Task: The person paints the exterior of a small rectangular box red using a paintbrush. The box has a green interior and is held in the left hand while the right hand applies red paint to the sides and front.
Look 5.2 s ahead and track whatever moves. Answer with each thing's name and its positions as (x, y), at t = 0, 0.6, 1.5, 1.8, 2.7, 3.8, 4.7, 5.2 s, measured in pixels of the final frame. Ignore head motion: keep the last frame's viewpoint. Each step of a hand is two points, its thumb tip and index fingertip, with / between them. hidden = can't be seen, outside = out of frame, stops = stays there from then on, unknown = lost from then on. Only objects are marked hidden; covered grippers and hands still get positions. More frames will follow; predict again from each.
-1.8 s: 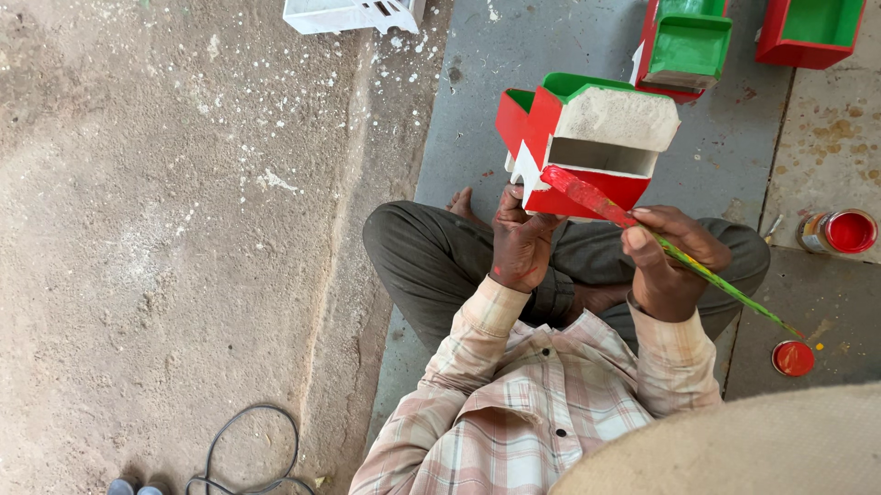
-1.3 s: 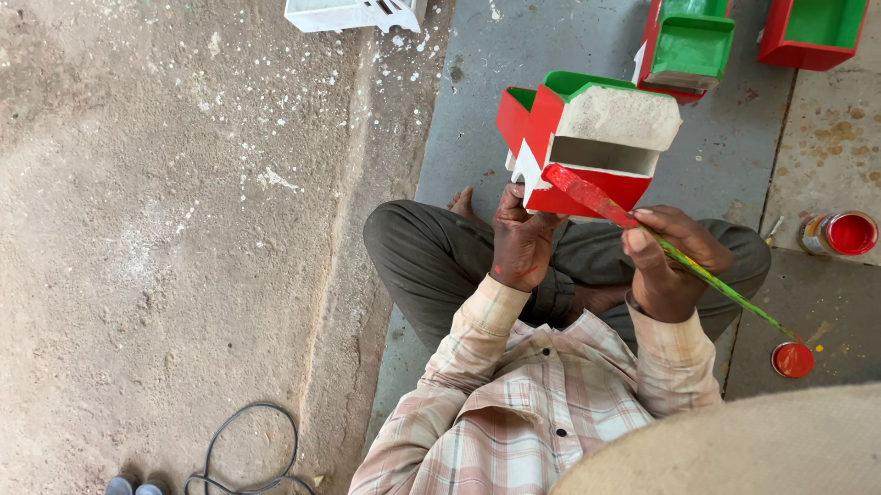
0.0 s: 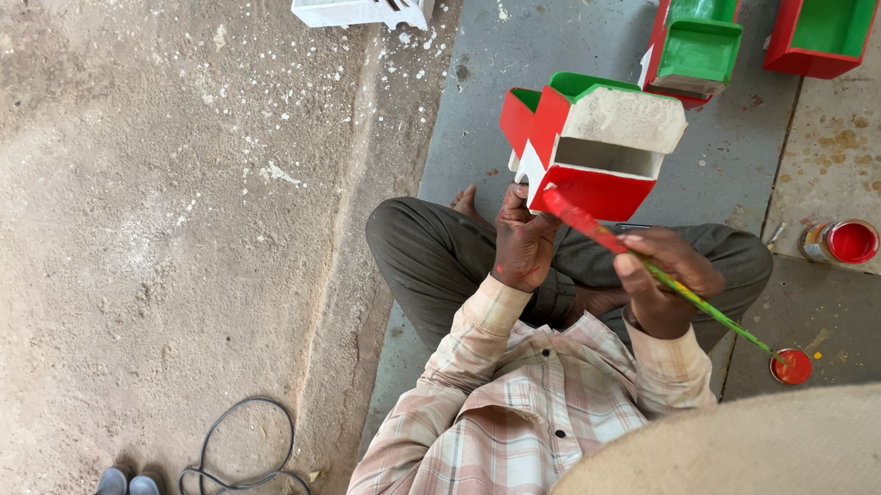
red, green and white truck-shaped box: (589, 144) (585, 144) (582, 138) (573, 116) (577, 123) (582, 128) stops
green-handled paintbrush with red tip: (647, 267) (657, 258) (664, 257) (682, 291) (661, 293) (666, 294) (687, 308) (692, 308)
left hand: (554, 213)/(534, 193) (553, 214)/(531, 195) (547, 207)/(525, 190) (538, 208)/(513, 185) (540, 213)/(516, 190) (540, 210)/(518, 196) stops
right hand: (623, 255)/(631, 239) (637, 248)/(643, 235) (648, 254)/(655, 238) (674, 287)/(684, 271) (651, 279)/(662, 267) (662, 279)/(674, 270) (676, 291)/(691, 281) (678, 294)/(692, 280)

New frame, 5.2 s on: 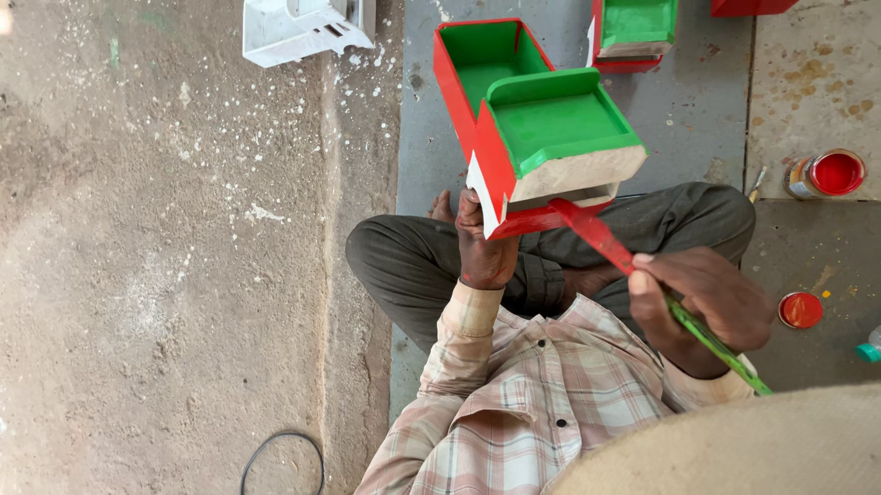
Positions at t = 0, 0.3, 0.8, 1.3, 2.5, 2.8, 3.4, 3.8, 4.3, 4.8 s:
red, green and white truck-shaped box: (535, 120) (534, 122) (529, 121) (530, 122) (507, 138) (511, 138) (506, 139) (517, 118) (497, 116) (497, 117)
green-handled paintbrush with red tip: (659, 287) (660, 290) (672, 288) (684, 290) outside (869, 235) (874, 254) outside (665, 300) (639, 290)
left hand: (504, 209)/(488, 196) (501, 210)/(484, 196) (499, 215)/(481, 198) (495, 214)/(481, 198) (502, 224)/(473, 174) (501, 224)/(477, 179) (498, 228)/(476, 181) (483, 211)/(479, 178) (481, 202)/(472, 179) (482, 209)/(470, 188)
right hand: (644, 274)/(655, 259) (649, 276)/(660, 263) (658, 273)/(668, 260) (667, 268)/(678, 260) (879, 212)/outside (859, 211)/(867, 215) (871, 231)/(869, 235) outside/(868, 267) (660, 285)/(677, 276) (630, 277)/(647, 270)

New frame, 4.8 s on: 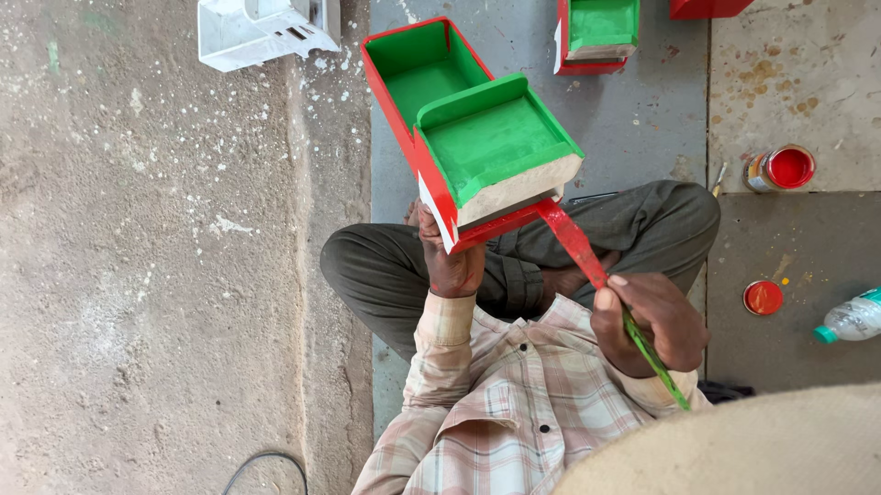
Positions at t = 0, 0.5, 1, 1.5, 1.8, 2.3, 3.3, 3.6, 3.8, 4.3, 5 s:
red, green and white truck-shaped box: (468, 128) (469, 130) (470, 131) (476, 129) (476, 131) (477, 131) (502, 152) stops
green-handled paintbrush with red tip: (617, 301) (628, 312) (625, 305) (621, 316) (599, 319) (608, 314) (674, 261) (672, 261) (672, 262) (663, 260) (661, 254)
right hand: (607, 288)/(624, 282) (616, 298)/(635, 293) (611, 291)/(631, 286) (613, 309)/(624, 305) (588, 314)/(602, 311) (592, 299)/(610, 291) (664, 266)/(658, 243) (658, 261)/(654, 241) (661, 265)/(659, 243) (652, 260)/(650, 237) (653, 257)/(650, 232)

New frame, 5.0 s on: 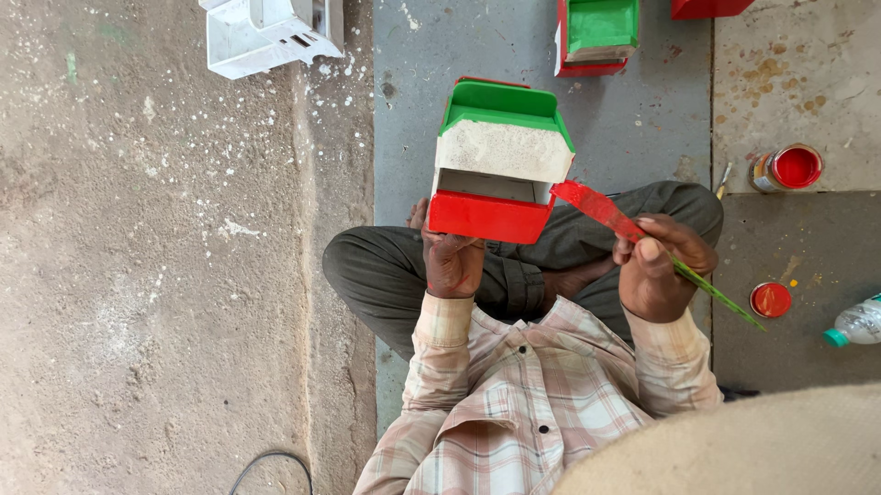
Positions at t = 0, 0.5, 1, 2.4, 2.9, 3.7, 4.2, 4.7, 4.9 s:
red, green and white truck-shaped box: (500, 155) (501, 156) (502, 152) (516, 137) stops
green-handled paintbrush with red tip: (658, 250) (659, 256) (659, 261) (590, 257) (585, 261) (588, 265) (588, 255) stops
left hand: (464, 231)/(451, 203) (468, 232)/(451, 202) (468, 228)/(444, 195) (490, 222)/(463, 203) stops
right hand: (651, 253)/(647, 228) (651, 252)/(647, 231) (646, 258)/(644, 237) (574, 253)/(577, 228) (563, 253)/(569, 233) (573, 260)/(580, 242) (568, 252)/(575, 228) (566, 243)/(576, 220) (570, 250)/(579, 225)

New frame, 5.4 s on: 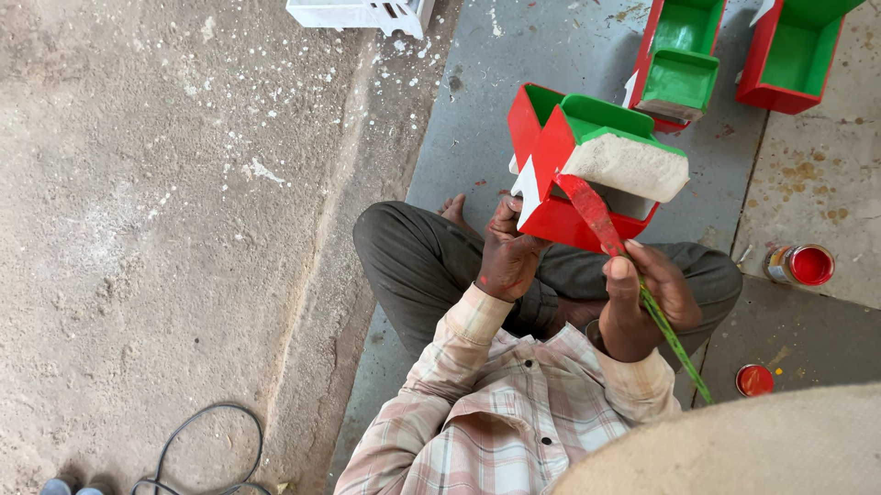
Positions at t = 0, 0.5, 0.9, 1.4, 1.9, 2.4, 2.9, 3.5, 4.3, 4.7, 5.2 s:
red, green and white truck-shaped box: (591, 165) (583, 162) (574, 158) (578, 161) (576, 159) (574, 161) (574, 160) (551, 155) stops
green-handled paintbrush with red tip: (636, 278) (628, 281) (615, 283) (627, 284) (618, 283) (623, 285) (627, 284) (620, 284) stops
right hand: (620, 265)/(633, 248) (618, 265)/(630, 250) (600, 265)/(613, 251) (617, 266)/(627, 251) (608, 261)/(618, 247) (612, 260)/(622, 245) (619, 265)/(633, 250) (613, 270)/(628, 251) (601, 266)/(613, 244) (605, 265)/(614, 243) (606, 260)/(614, 241)

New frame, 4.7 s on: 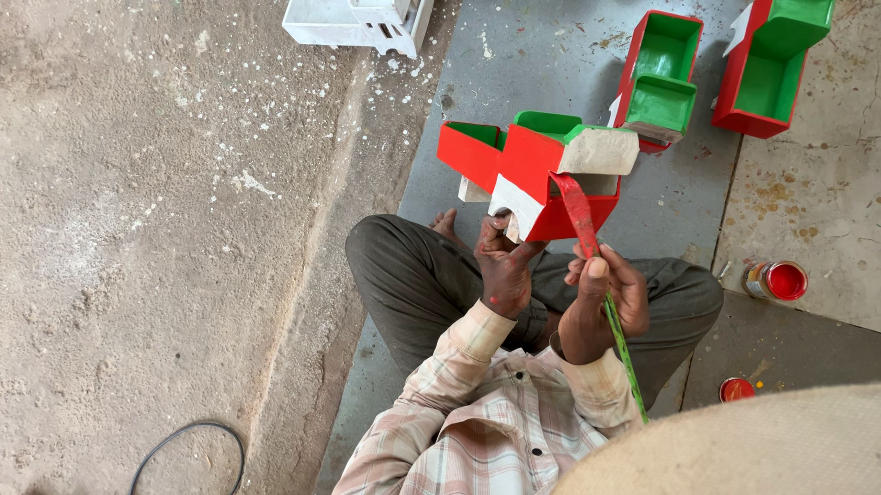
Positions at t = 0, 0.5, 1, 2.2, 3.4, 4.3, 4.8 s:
red, green and white truck-shaped box: (540, 172) (540, 172) (542, 172) (542, 173) (560, 172) (563, 183) (556, 183)
green-handled paintbrush with red tip: (604, 290) (604, 289) (617, 293) (616, 302) (651, 323) (622, 313) (646, 315)
right hand: (595, 270)/(603, 250) (596, 266)/(603, 248) (609, 274)/(618, 258) (610, 283)/(614, 268) (651, 309)/(662, 296) (599, 302)/(602, 289) (622, 300)/(627, 287)

